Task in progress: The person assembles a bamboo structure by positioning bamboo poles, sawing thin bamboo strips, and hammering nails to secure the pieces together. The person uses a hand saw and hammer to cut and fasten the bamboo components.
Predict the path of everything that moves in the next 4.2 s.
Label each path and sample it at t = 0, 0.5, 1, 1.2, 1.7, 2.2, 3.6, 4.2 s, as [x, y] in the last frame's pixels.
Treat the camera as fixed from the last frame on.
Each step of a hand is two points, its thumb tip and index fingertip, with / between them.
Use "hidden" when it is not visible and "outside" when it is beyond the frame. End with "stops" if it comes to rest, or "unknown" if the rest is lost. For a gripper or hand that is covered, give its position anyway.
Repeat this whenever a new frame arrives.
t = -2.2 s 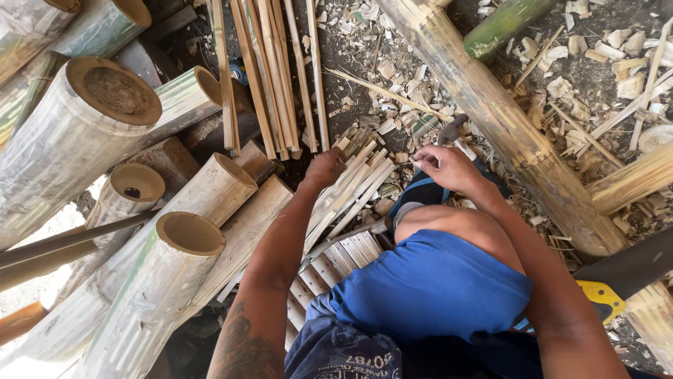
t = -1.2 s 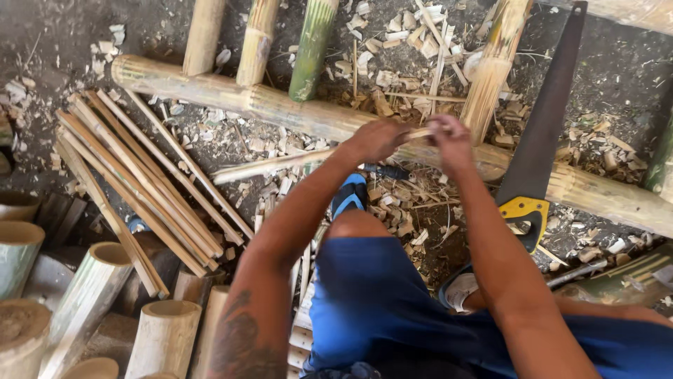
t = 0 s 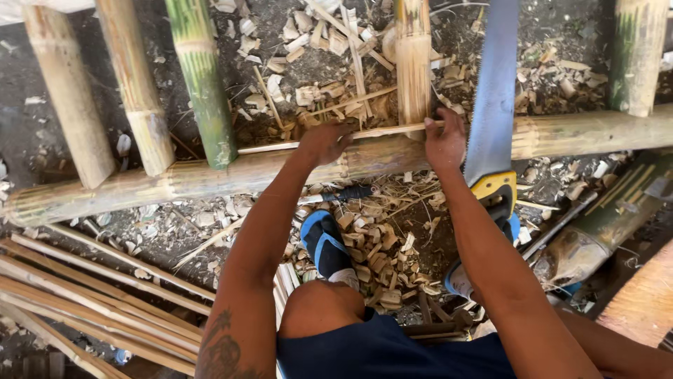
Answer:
thin flat bamboo strip: [334, 138] [340, 143] [340, 144] [342, 144] [346, 145] [258, 174] [166, 248] [173, 244]
hand saw with yellow handle: [493, 111] [493, 111] [493, 111] [493, 111] [493, 111] [483, 101] [198, 211] [210, 205]
left hand: [350, 139]/[352, 131] [390, 142]/[391, 128] [389, 142]/[394, 130] [390, 142]/[396, 129] [389, 144]/[398, 130] [306, 144]/[299, 127] [172, 203]/[166, 194] [170, 190]/[170, 194]
right hand: [428, 119]/[441, 110] [426, 127]/[436, 122] [425, 128]/[436, 122] [425, 127]/[436, 122] [442, 135]/[455, 121] [480, 175]/[500, 169] [262, 248]/[247, 219] [267, 230]/[269, 221]

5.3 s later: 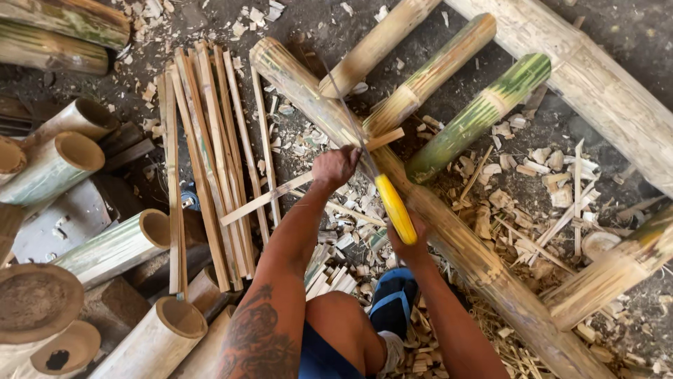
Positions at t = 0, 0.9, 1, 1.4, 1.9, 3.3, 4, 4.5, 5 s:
thin flat bamboo strip: [312, 176] [316, 175] [325, 177] [313, 172] [316, 175] [321, 173] [291, 182] [294, 183] [296, 182]
hand saw with yellow handle: [368, 160] [362, 137] [380, 141] [353, 130] [362, 146] [377, 160] [400, 168] [383, 188] [378, 185]
left hand: [359, 153]/[351, 157] [360, 153]/[352, 170] [366, 156]/[357, 171] [355, 147]/[344, 167] [351, 144]/[344, 163] [357, 143]/[349, 159] [345, 144]/[336, 152] [356, 147]/[348, 150] [355, 147]/[348, 154]
right hand: [392, 231]/[393, 225] [381, 201]/[383, 194] [387, 204]/[389, 196] [377, 201]/[380, 191] [389, 225]/[393, 219] [395, 228]/[397, 224] [412, 246]/[413, 240] [407, 259]/[414, 258] [397, 245]/[398, 240]

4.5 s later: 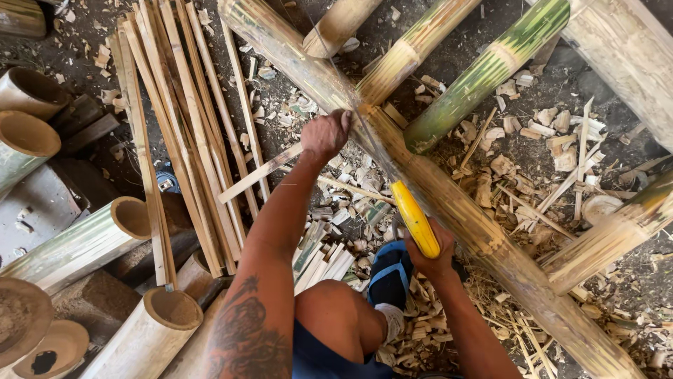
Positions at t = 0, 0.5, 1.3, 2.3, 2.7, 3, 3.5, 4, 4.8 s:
thin flat bamboo strip: [284, 157] [286, 155] [289, 94] [290, 150] [290, 149] [290, 151] [288, 150] [361, 122] [356, 123]
hand saw with yellow handle: [383, 160] [377, 158] [401, 149] [388, 185] [388, 185] [367, 129] [372, 135] [386, 175] [396, 195]
left hand: [350, 113]/[341, 117] [349, 114]/[341, 122] [288, 89]/[284, 84] [355, 124]/[343, 115] [356, 122]/[343, 115] [355, 126]/[343, 119] [341, 119]/[334, 117] [355, 123]/[353, 126] [355, 122]/[347, 129]
right hand: [410, 235]/[417, 233] [399, 220]/[400, 215] [423, 230]/[433, 224] [408, 251]/[410, 242] [406, 242]/[408, 230] [392, 210]/[394, 203] [397, 212]/[400, 205] [408, 244]/[412, 237] [417, 251]/[419, 235]

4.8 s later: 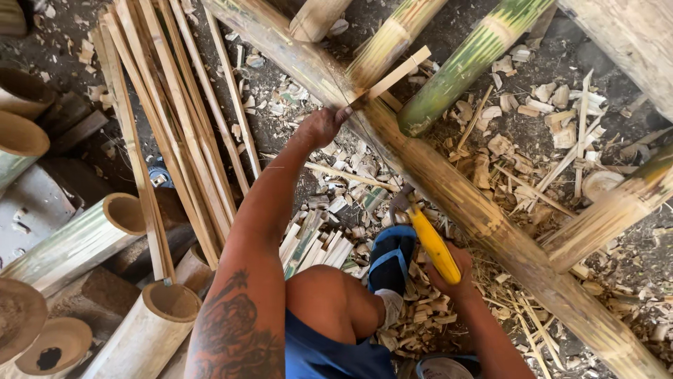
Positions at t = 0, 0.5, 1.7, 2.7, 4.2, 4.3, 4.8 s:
thin flat bamboo strip: [352, 106] [356, 104] [463, 201] outside [447, 256] [445, 254] [450, 199]
hand saw with yellow handle: [394, 179] [393, 163] [630, 185] stops
clear plastic tub of nails: hidden hidden hidden outside [340, 183] [331, 184] [328, 182]
left hand: [351, 106]/[343, 113] [350, 105]/[343, 113] [470, 216]/[466, 224] outside [309, 160]/[320, 146] [309, 163]/[321, 153] [344, 178]/[346, 166]
right hand: [417, 235]/[419, 219] [406, 219]/[410, 207] outside outside [425, 255]/[430, 244] [434, 256]/[439, 242] [452, 203]/[457, 183]

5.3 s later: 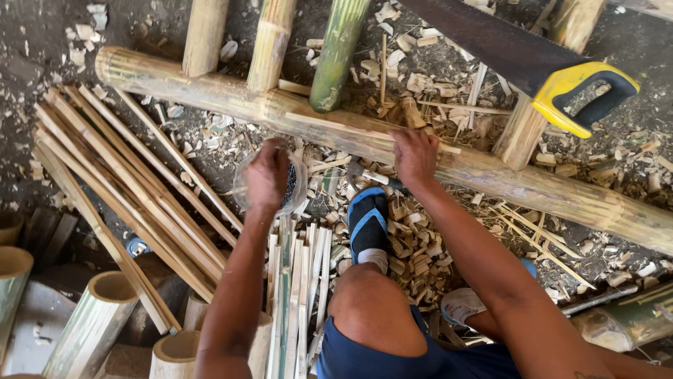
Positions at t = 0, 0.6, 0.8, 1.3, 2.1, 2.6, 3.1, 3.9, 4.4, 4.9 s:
thin flat bamboo strip: [373, 134] [362, 143] [365, 141] [361, 144] [362, 140] [360, 139] [368, 137] [368, 137] [367, 134] [373, 135]
claw hammer with black grip: [376, 177] [376, 177] [376, 177] [374, 204] [464, 175] [470, 178] [397, 138] [354, 134] [371, 116] [352, 121]
left hand: [281, 148]/[286, 146] [426, 131]/[428, 128] [434, 145]/[434, 141] [437, 151]/[439, 148] [437, 153]/[435, 148] [435, 153]/[435, 149] [317, 134]/[321, 126] [261, 169]/[266, 170] [293, 113]/[296, 113] [299, 114]/[300, 110]
right hand: [395, 142]/[389, 129] [394, 187]/[387, 171] [409, 197]/[410, 178] [405, 231]/[410, 214] [474, 201]/[484, 193] [473, 200]/[480, 194] [398, 169]/[409, 145] [350, 156]/[355, 135] [368, 141]/[377, 139] [358, 143]/[354, 123]

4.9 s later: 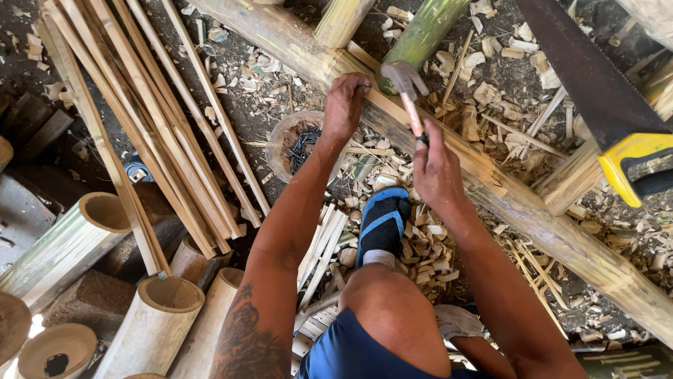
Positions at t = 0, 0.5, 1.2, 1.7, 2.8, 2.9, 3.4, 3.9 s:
claw hammer with black grip: [413, 114] [406, 125] [427, 135] [450, 162] [459, 166] [469, 161] [471, 161] [487, 143]
left hand: [364, 88]/[366, 84] [366, 89]/[367, 84] [318, 108]/[318, 113] [316, 148]/[308, 143] [432, 135]/[429, 129] stops
right hand: [421, 142]/[425, 119] [411, 147]/[414, 129] [428, 167]/[432, 157] [449, 190]/[455, 180] [461, 195]/[466, 184] [465, 193]/[470, 183] [469, 192]/[476, 180] [475, 187]/[479, 179]

